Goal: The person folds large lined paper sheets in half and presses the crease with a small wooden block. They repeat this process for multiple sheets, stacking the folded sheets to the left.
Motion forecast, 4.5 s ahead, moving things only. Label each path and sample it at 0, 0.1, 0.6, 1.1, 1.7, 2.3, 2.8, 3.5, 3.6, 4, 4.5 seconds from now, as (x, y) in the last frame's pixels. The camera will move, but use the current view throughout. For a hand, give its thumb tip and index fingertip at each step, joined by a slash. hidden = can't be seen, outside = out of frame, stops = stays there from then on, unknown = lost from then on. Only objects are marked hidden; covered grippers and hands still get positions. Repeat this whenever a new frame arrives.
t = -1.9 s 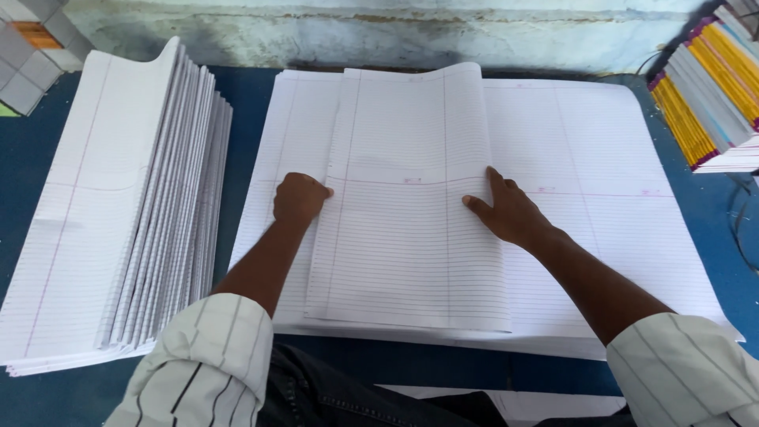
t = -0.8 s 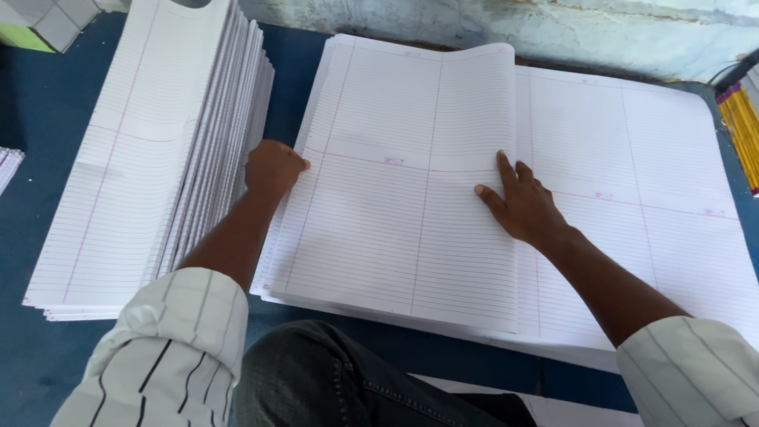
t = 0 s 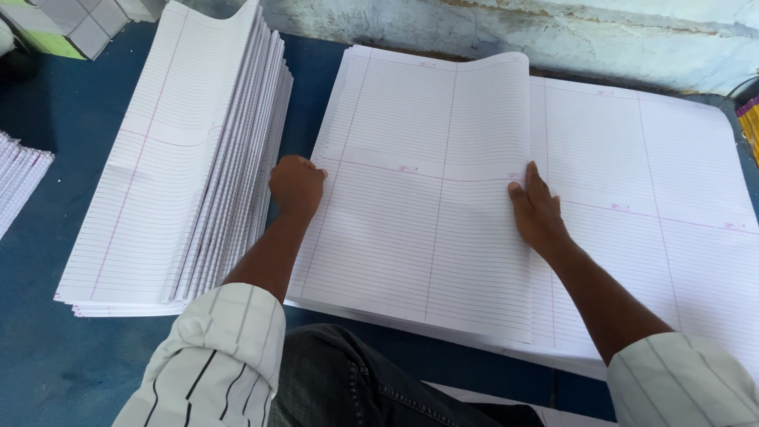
large lined paper sheets: (425, 190) (424, 189) (422, 190) (425, 189) (425, 188) (426, 188) (425, 187) (408, 188) stops
left hand: (324, 173)/(313, 173) (323, 172)/(313, 174) (322, 172)/(314, 175) (325, 171)/(317, 175) (322, 171)/(315, 174) (372, 178)/(334, 173) (384, 184)/(403, 166) (416, 220)/(394, 167) (414, 220)/(398, 165) (410, 220)/(409, 164) (407, 221)/(408, 165)
right hand: (513, 184)/(533, 165) (512, 185)/(532, 164) (511, 188)/(529, 164) (509, 192)/(530, 166) (504, 196)/(521, 167) (500, 195)/(511, 170) (503, 188)/(515, 167) (697, 239)/(701, 237) (723, 263)/(727, 260) (749, 347)/outside (726, 349)/(743, 334)

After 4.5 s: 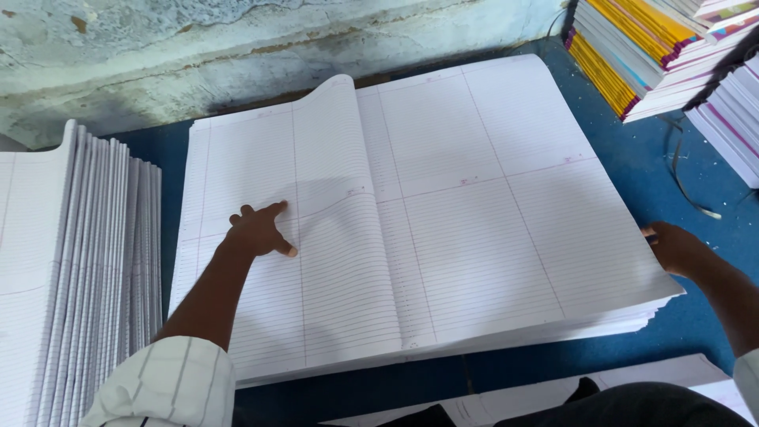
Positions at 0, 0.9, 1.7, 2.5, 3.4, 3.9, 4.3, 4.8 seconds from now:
large lined paper sheets: (285, 225) (281, 230) (287, 231) (290, 230) (293, 232) stops
flat brown wooden block: hidden (530, 160) (385, 231) (398, 239) (385, 142) (381, 108) (378, 97) (387, 134)
right hand: (635, 255)/(646, 234) (534, 170)/(523, 146) (390, 240)/(376, 215) (400, 250)/(387, 225) (385, 150)/(380, 129) (379, 117)/(378, 96) (375, 107)/(376, 84) (385, 142)/(381, 121)

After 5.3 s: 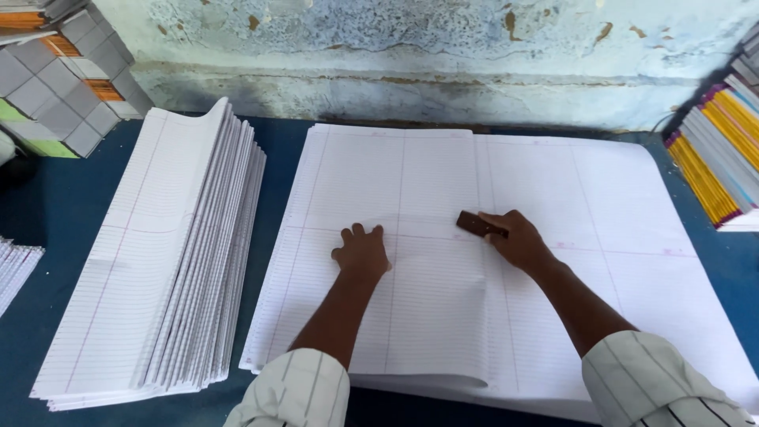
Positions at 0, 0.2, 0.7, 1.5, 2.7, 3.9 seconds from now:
large lined paper sheets: (384, 243) (381, 241) (377, 237) (378, 238) (378, 239) (407, 244)
flat brown wooden block: (490, 229) (491, 255) (500, 318) (514, 369) hidden (625, 302)
left hand: (389, 268)/(376, 230) (386, 262)/(374, 234) (384, 260)/(371, 241) (386, 261)/(371, 240) (389, 264)/(371, 234) (318, 247)/(299, 245)
right hand: (487, 238)/(480, 214) (490, 263)/(479, 239) (505, 324)/(481, 300) (522, 376)/(493, 355) (568, 270)/(578, 255) (494, 236)/(498, 248)

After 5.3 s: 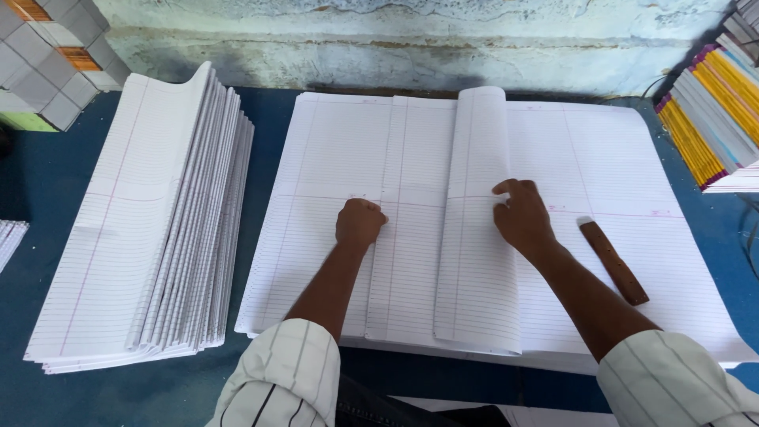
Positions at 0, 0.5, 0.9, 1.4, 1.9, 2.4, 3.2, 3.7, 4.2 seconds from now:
large lined paper sheets: (451, 216) (443, 217) (433, 217) (431, 215) (429, 216) (431, 218) (427, 217) stops
left hand: (386, 218)/(378, 216) (387, 217)/(380, 220) (388, 219)/(378, 218) (387, 218)/(377, 215) (383, 218)/(378, 213) (386, 217)/(380, 217) (386, 217)/(387, 214) (398, 246)/(393, 213) (400, 251)/(393, 210)
right hand: (495, 205)/(497, 191) (473, 215)/(496, 188) (443, 215)/(462, 187) (435, 215)/(458, 185) (428, 218)/(452, 187) (425, 222)/(451, 190) (441, 217)/(451, 194) (556, 224)/(562, 212) (591, 268)/(607, 246)

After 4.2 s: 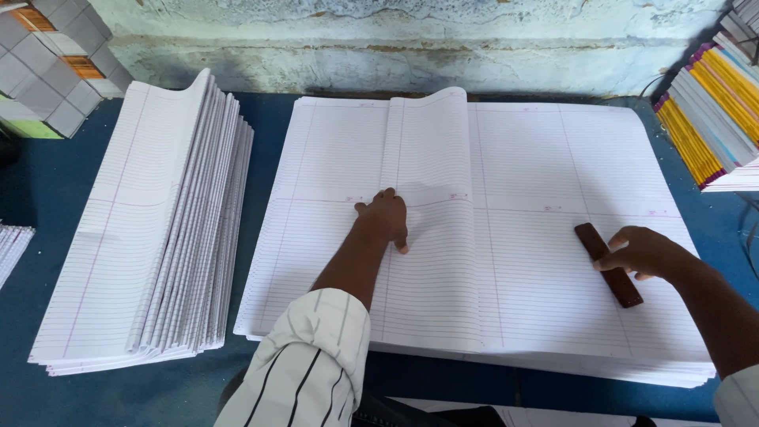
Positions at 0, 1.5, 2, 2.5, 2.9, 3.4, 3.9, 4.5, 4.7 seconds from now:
flat brown wooden block: (608, 264) (484, 246) (484, 224) (482, 179) (475, 147) (468, 113) (468, 100) (476, 128) (480, 145)
left hand: (403, 253)/(396, 212) (406, 256)/(398, 200) (404, 257)/(391, 197) stops
right hand: (597, 269)/(612, 247) (485, 255)/(473, 233) (484, 236)/(472, 215) (483, 193)/(475, 175) (477, 164)/(470, 147) (470, 133)/(469, 115) (471, 116)/(475, 99) (474, 148)/(474, 130) (478, 162)/(475, 144)

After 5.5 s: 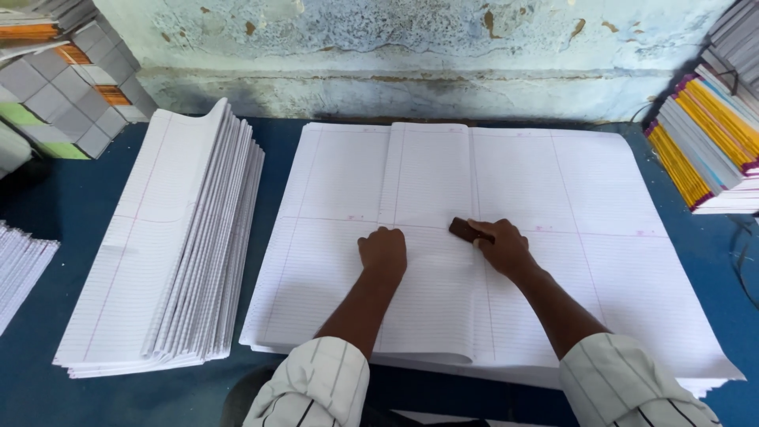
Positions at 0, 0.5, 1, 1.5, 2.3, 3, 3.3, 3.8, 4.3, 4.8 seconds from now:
flat brown wooden block: (478, 235) (486, 277) (493, 315) (497, 346) (528, 322) (745, 297) outside (748, 371) stops
left hand: (393, 258)/(392, 257) (396, 265)/(385, 256) (401, 266)/(384, 262) (401, 267)/(382, 261) (400, 269)/(379, 268) (400, 268)/(373, 259) (401, 269)/(373, 265) (403, 269)/(374, 263) stops
right hand: (474, 243)/(468, 223) (483, 282)/(474, 259) (491, 316)/(472, 293) (494, 345)/(474, 329) (524, 322)/(512, 311) (720, 288)/(727, 266) (751, 340)/(748, 321) (741, 337)/(739, 340) (701, 269)/(706, 254) (537, 264)/(541, 248)

